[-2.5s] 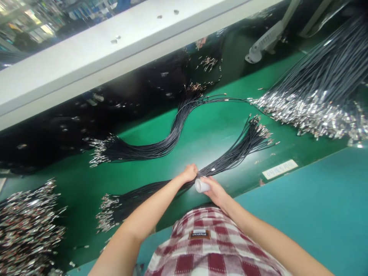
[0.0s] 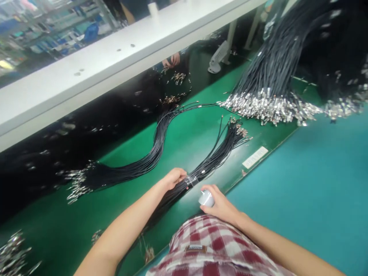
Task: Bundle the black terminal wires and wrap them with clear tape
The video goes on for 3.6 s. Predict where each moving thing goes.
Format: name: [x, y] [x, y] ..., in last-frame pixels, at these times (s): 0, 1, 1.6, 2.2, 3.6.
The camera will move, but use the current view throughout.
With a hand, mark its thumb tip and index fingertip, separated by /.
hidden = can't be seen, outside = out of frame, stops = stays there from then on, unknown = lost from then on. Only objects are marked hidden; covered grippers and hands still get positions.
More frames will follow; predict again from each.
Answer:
roll of clear tape: [206, 199] [178, 166] [204, 194] [193, 178] [198, 180]
bundle of black terminal wires: [181, 186] [189, 182] [186, 182] [191, 194] [183, 187]
left hand: [189, 174]/[187, 176] [182, 165]/[182, 165] [193, 168]/[191, 174] [198, 177]/[193, 176] [202, 186]/[196, 176]
right hand: [203, 207]/[200, 191] [196, 198]/[193, 180] [200, 195]/[200, 190] [197, 195]/[193, 174] [207, 180]/[202, 181]

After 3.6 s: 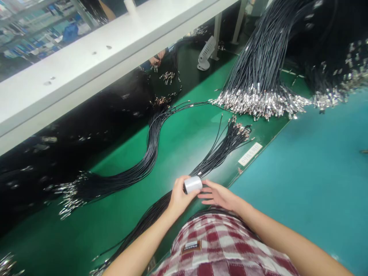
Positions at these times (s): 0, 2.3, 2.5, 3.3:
roll of clear tape: [193, 185] [178, 187] [177, 190] [15, 101]
bundle of black terminal wires: [179, 192] [176, 186] [170, 191] [170, 191]
left hand: [198, 190]/[191, 180] [175, 182]/[185, 182] [163, 184]/[187, 186] [44, 113]/[1, 99]
right hand: [203, 183]/[198, 184] [189, 182]/[186, 185] [188, 188]/[184, 191] [193, 183]/[193, 181]

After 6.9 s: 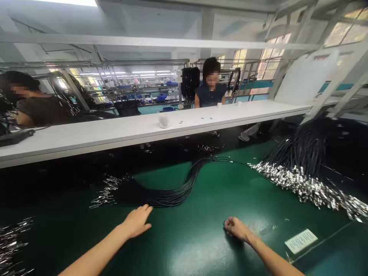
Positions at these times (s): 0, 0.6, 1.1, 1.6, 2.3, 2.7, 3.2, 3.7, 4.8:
bundle of black terminal wires: [167, 198] [178, 206] [174, 230] [179, 229] [178, 232] [195, 218] [192, 220] [194, 219] [196, 227]
black wire with looped end: hidden hidden hidden hidden [233, 172] [233, 172] hidden hidden [241, 184]
left hand: [147, 228]/[151, 210] [187, 205]/[187, 201] [193, 222]/[186, 208] [206, 191]/[200, 189] [202, 184]/[196, 183] [225, 190]/[221, 192] [208, 178]/[201, 182] [207, 184]/[200, 188] [221, 208]/[221, 211]
right hand: [222, 230]/[226, 229] [235, 216]/[234, 225] [233, 210]/[233, 219] [235, 209]/[234, 218] [236, 206]/[234, 215] [236, 205]/[234, 213] [237, 204]/[235, 212] [256, 173]/[259, 174] [253, 211]/[247, 202]

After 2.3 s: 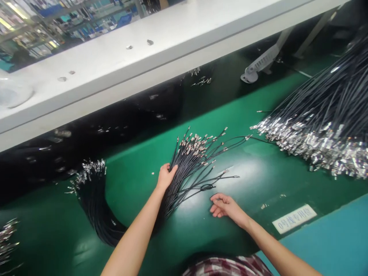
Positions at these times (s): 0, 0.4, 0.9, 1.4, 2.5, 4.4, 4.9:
bundle of black terminal wires: [151, 222] [159, 221] [159, 218] [164, 212] [155, 239] stops
black wire with looped end: [181, 199] [181, 199] hidden hidden [194, 221] hidden hidden
left hand: [176, 166]/[170, 163] [200, 179]/[197, 177] [178, 165]/[172, 166] [176, 173]/[171, 174] [189, 212]/[191, 212] [132, 231]/[133, 222] [121, 245]/[133, 234]
right hand: [212, 199]/[212, 201] [213, 198]/[212, 199] [214, 198]/[212, 200] [250, 140]/[254, 140] [235, 194]/[230, 183] unknown

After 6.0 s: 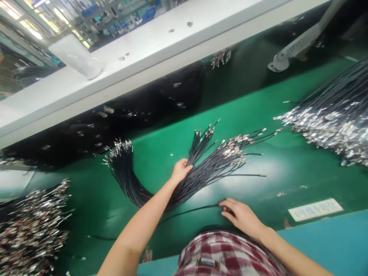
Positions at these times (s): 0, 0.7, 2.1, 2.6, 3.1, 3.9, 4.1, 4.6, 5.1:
bundle of black terminal wires: [174, 196] [169, 200] [167, 199] [167, 199] [167, 199] [163, 195] [157, 200] [162, 197] [167, 187]
small bunch of black wires: [190, 211] [181, 206] [195, 216] [224, 186] [177, 229] [164, 227] [163, 228] [175, 228] [182, 219]
black wire with looped end: hidden hidden [183, 206] [176, 212] stops
left hand: [195, 166]/[191, 163] [177, 144]/[175, 140] [186, 222]/[185, 219] [130, 161]/[133, 165] [71, 201]/[78, 199] [112, 193]/[117, 185] [117, 207]/[121, 195] [201, 148]/[190, 145] [200, 175]/[199, 159]
right hand: [224, 211]/[218, 207] [216, 196]/[211, 192] [257, 187]/[249, 192] unknown

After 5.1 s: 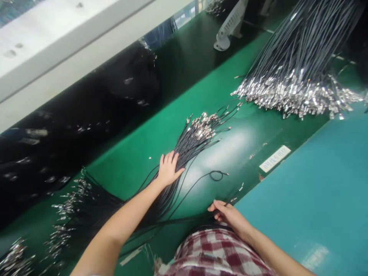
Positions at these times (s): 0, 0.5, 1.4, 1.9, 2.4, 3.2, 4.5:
small bunch of black wires: [178, 220] [184, 222] [183, 234] [182, 229] [188, 217] [177, 227] [187, 215]
black wire with looped end: [174, 211] [179, 198] [184, 220] [184, 220] [187, 203] [181, 231] [194, 220]
left hand: [184, 169]/[179, 155] [208, 187]/[207, 184] [223, 200]/[217, 203] [212, 188]/[212, 188] [206, 165]/[200, 161] [220, 193]/[223, 196] [184, 176]/[184, 179]
right hand: [213, 200]/[211, 210] [216, 200]/[218, 205] [229, 188]/[227, 187] [230, 183]/[227, 193] [228, 181]/[229, 193] [225, 176]/[220, 183] [229, 167]/[227, 172]

